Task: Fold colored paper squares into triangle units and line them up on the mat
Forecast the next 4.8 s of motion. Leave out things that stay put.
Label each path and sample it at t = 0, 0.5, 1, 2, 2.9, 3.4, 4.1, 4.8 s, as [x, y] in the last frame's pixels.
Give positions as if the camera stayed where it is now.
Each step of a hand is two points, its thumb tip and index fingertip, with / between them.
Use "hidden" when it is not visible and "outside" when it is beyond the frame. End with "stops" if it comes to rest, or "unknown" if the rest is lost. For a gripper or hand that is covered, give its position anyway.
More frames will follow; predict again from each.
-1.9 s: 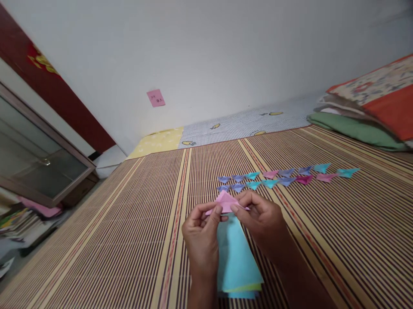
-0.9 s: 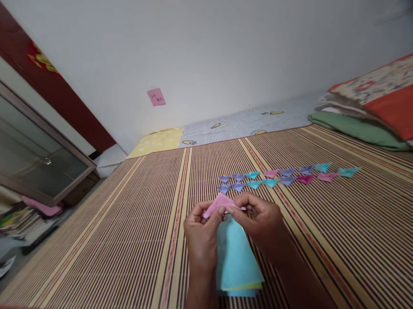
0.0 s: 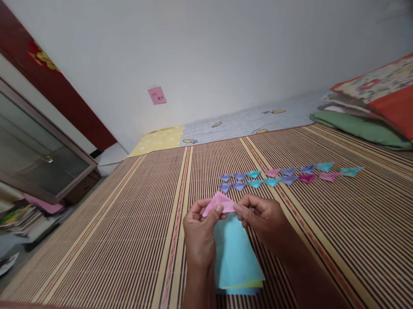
pink origami paper: [219, 203] [225, 204] [232, 207] [237, 203] [234, 207] [234, 207] [229, 208] [231, 214]
left hand: [221, 204]/[214, 202] [226, 206]/[219, 204] [241, 210]/[226, 198] [233, 206]/[227, 212] [237, 209]/[241, 222] [237, 207]/[238, 223] [233, 209]/[234, 218] [242, 215]/[238, 226]
right hand: [234, 204]/[240, 218] [230, 211]/[235, 225] [237, 198]/[237, 209] [242, 194]/[242, 205] [235, 199]/[238, 211] [231, 202]/[235, 212] [235, 214]/[239, 223] [235, 209]/[237, 215]

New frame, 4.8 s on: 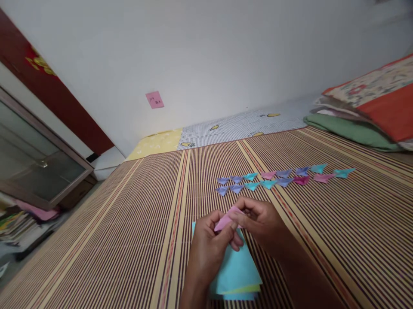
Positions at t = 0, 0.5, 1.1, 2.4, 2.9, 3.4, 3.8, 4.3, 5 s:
pink origami paper: [228, 218] [237, 208] [231, 209] [224, 204] [225, 207] [222, 211] [225, 216] [223, 224] [226, 213]
left hand: [239, 218]/[235, 229] [227, 209]/[231, 218] [232, 212]/[230, 211] [218, 211]/[217, 204] [220, 214]/[219, 201] [221, 216]/[214, 197] [223, 219]/[220, 197] [221, 219]/[220, 194] [221, 205]/[228, 199]
right hand: [232, 213]/[233, 219] [236, 198]/[238, 207] [229, 207]/[225, 199] [224, 208]/[223, 213] [231, 206]/[229, 210] [230, 213]/[226, 212] [230, 215]/[222, 210] [232, 214]/[221, 218] [234, 207]/[228, 208]

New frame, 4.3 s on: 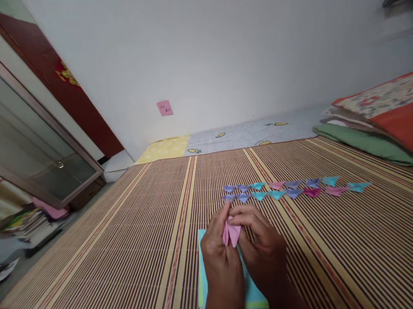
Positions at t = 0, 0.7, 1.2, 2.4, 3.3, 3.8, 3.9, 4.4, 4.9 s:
pink origami paper: [232, 232] [234, 221] [232, 229] [228, 229] [229, 227] [230, 223] [229, 222] [231, 224] [230, 229]
left hand: [229, 227]/[228, 202] [230, 212]/[236, 207] [225, 214]/[226, 214] [221, 214]/[224, 216] [220, 211]/[230, 213] [222, 213]/[228, 210] [222, 213]/[229, 211] [223, 216]/[229, 211] [226, 218]/[231, 213]
right hand: [240, 223]/[230, 226] [242, 216]/[236, 216] [233, 218]/[228, 215] [234, 222]/[224, 217] [239, 217]/[228, 215] [233, 213]/[233, 217] [234, 213]/[231, 214] [236, 213]/[230, 212] [232, 217]/[229, 219]

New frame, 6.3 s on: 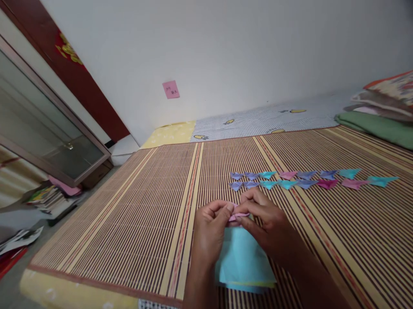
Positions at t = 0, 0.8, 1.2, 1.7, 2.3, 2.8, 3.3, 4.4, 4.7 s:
pink origami paper: [237, 213] [239, 214] [238, 213] [237, 211] [236, 206] [235, 205] [235, 203] [232, 209] [239, 209]
left hand: [236, 202]/[238, 210] [240, 209]/[243, 204] [241, 207]/[242, 207] [239, 203]/[240, 206] [237, 200]/[238, 202] [239, 201]/[241, 202] [233, 199]/[235, 200] [243, 208]/[236, 194] [250, 213]/[240, 196]
right hand: [238, 212]/[234, 219] [244, 208]/[246, 215] [242, 205]/[246, 215] [240, 204]/[243, 213] [244, 202]/[243, 209] [243, 200]/[242, 210] [240, 200]/[242, 202] [239, 205]/[235, 210] [244, 201]/[240, 209]

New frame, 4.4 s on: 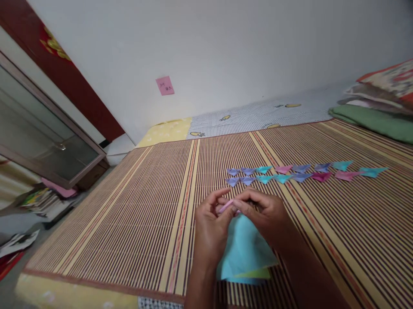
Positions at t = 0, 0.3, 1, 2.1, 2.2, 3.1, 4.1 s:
pink origami paper: [228, 205] [234, 205] [242, 207] [227, 192] [227, 192] [229, 191] [228, 200]
left hand: [239, 204]/[232, 190] [245, 208]/[236, 192] [242, 203]/[248, 212] [230, 194]/[229, 190] [226, 193]/[227, 190] [229, 199]/[230, 194] [226, 196]/[219, 198]
right hand: [234, 201]/[231, 206] [239, 197]/[236, 205] [244, 193]/[243, 201] [235, 197]/[235, 197] [234, 198]/[233, 197] [241, 197]/[242, 202] [238, 200]/[236, 205]

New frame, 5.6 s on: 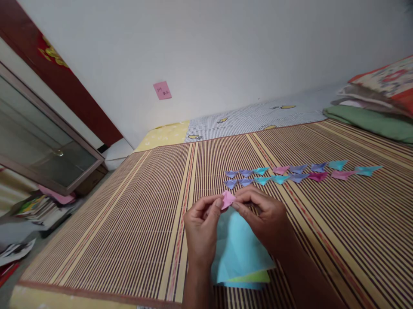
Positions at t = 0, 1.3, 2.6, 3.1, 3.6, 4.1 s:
left hand: [221, 199]/[222, 197] [222, 198]/[221, 197] [227, 200]/[226, 199] [226, 199]/[223, 199] [226, 199]/[224, 199] [230, 201]/[225, 200]
right hand: [235, 202]/[235, 208] [236, 203]/[237, 203] [236, 197]/[241, 201] [237, 204]/[241, 211] [239, 205]/[236, 202] [235, 200]/[235, 204]

